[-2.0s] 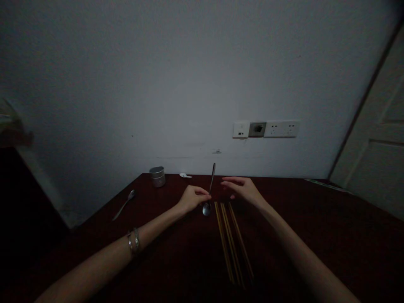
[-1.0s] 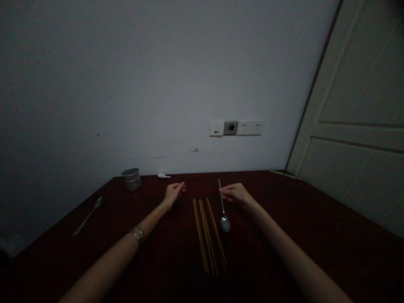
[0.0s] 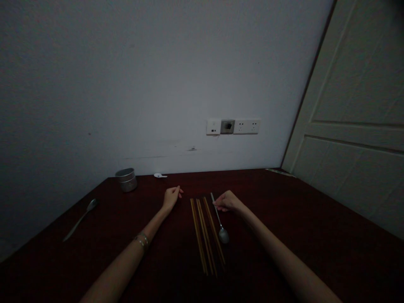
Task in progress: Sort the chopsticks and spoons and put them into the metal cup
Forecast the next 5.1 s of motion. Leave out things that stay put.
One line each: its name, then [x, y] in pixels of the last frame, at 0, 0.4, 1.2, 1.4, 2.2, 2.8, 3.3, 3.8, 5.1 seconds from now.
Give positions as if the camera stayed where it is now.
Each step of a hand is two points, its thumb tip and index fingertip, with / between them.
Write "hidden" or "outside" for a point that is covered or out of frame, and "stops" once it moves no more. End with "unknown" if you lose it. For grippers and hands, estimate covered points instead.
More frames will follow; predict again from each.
metal spoon with large oval bowl: [81, 219] [81, 219] [81, 219] [81, 219] [81, 219] [81, 219] hidden hidden [210, 193]
left hand: [181, 186]/[183, 193] [181, 185]/[183, 193] [181, 187]/[183, 194] [181, 187]/[183, 194] [152, 185]/[152, 188] [85, 218]/[78, 220] unknown
right hand: [212, 203]/[216, 206] [213, 206]/[217, 208] [212, 207]/[217, 209] [213, 206]/[218, 208] [229, 196]/[229, 192] [229, 199]/[229, 196] [229, 199]/[229, 196] [230, 198]/[228, 196] [213, 183]/[212, 188]

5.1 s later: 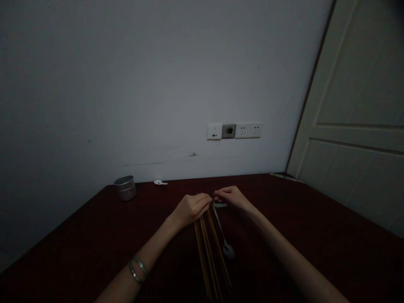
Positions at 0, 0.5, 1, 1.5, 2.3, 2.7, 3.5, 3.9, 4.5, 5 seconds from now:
metal spoon with large oval bowl: [212, 203] [218, 212] [229, 214] [230, 224] [230, 226] stops
white ceramic soup spoon: [160, 183] [160, 183] [160, 183] [160, 183] [160, 183] [160, 183] [160, 183] [165, 183] [165, 176] [182, 170]
left hand: [209, 205]/[214, 202] [212, 217]/[221, 212] [200, 203]/[205, 194] [189, 199]/[192, 196] [187, 201]/[190, 200] [187, 201]/[190, 201] [161, 189]/[164, 180] [165, 186]/[168, 185] [167, 178]/[168, 177] [182, 161]/[180, 161]
right hand: [215, 191]/[215, 196] [211, 196]/[213, 200] [226, 200]/[226, 202] [226, 210]/[227, 213] [225, 214]/[229, 218] [224, 215]/[230, 219] [232, 195]/[234, 205] stops

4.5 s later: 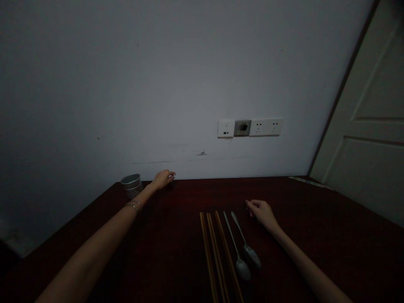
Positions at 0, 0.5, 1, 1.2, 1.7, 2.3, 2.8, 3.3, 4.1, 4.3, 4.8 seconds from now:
white ceramic soup spoon: [172, 175] [190, 172] [199, 198] [206, 205] [222, 216] [251, 226] [251, 230] stops
left hand: [174, 177]/[175, 176] [190, 161]/[188, 160] [201, 178]/[198, 178] [209, 184]/[205, 185] [223, 194]/[217, 192] [192, 187]/[193, 191] [189, 190]/[191, 194] [190, 192]/[191, 196] [190, 193]/[192, 197] [185, 186]/[187, 188] [133, 169]/[115, 161]
right hand: [247, 201]/[249, 212] [246, 201]/[249, 212] [244, 201]/[246, 211] [236, 197]/[236, 202] [217, 202]/[216, 205] [246, 217]/[250, 221] [244, 223]/[253, 226] [246, 223]/[251, 225] [248, 208]/[255, 216] [255, 198]/[257, 207] [259, 201]/[260, 210]

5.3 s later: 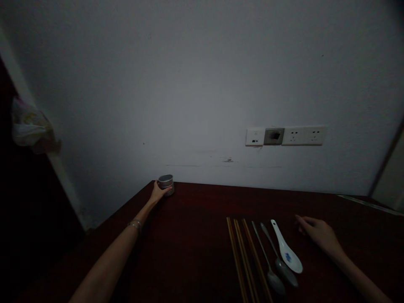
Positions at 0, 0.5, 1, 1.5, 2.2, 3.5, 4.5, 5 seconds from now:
metal cup: [166, 185] [167, 184] [207, 181] [244, 194] [249, 198] [251, 199] stops
left hand: [171, 186]/[159, 178] [172, 184]/[164, 180] [210, 182]/[204, 175] [247, 197]/[240, 185] [251, 201]/[243, 189] [247, 207]/[234, 187] [221, 207]/[220, 212] [225, 215]/[224, 220]

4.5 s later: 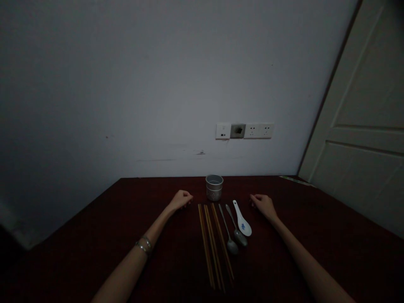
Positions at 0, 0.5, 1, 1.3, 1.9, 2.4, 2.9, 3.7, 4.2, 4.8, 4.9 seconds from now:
pair of wooden chopsticks: [206, 246] [206, 246] [206, 246] [206, 245] [206, 244] [203, 240] [207, 209] [213, 204] [214, 203] [213, 199] [213, 199]
left hand: [193, 197]/[192, 201] [197, 203]/[195, 208] [200, 206]/[196, 210] [201, 210]/[195, 214] [207, 212]/[200, 211] [204, 203]/[199, 206] [206, 176]/[202, 181] [212, 176]/[209, 181] [219, 176]/[219, 175] [219, 178]/[222, 179] [219, 178]/[222, 180]
right hand: [251, 195]/[252, 204] [251, 195]/[251, 204] [251, 195]/[251, 204] [251, 195]/[251, 204] [250, 196]/[250, 204] [250, 196]/[250, 204] [250, 194]/[249, 202] [207, 196]/[205, 201] [211, 198]/[205, 200] [227, 180]/[220, 173] [228, 178]/[220, 170]

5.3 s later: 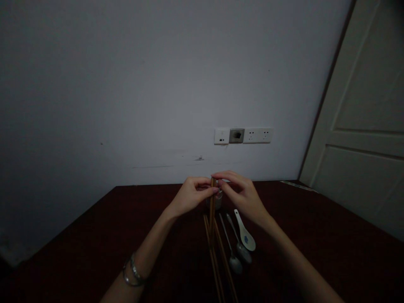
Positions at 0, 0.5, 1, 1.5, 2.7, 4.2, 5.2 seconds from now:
pair of wooden chopsticks: [212, 211] [213, 210] [208, 207] [208, 206] [215, 159] [210, 176] [211, 176]
left hand: [218, 189]/[221, 189] [218, 189]/[222, 189] [211, 179]/[212, 179] [210, 179]/[211, 178] [181, 192]/[182, 192] [185, 195]/[187, 195] [185, 195]/[187, 195]
right hand: [220, 182]/[211, 177] [221, 184]/[211, 179] [207, 206]/[204, 205] [203, 201]/[205, 202] [212, 153]/[213, 155] [207, 174]/[208, 174] [216, 175]/[217, 174]

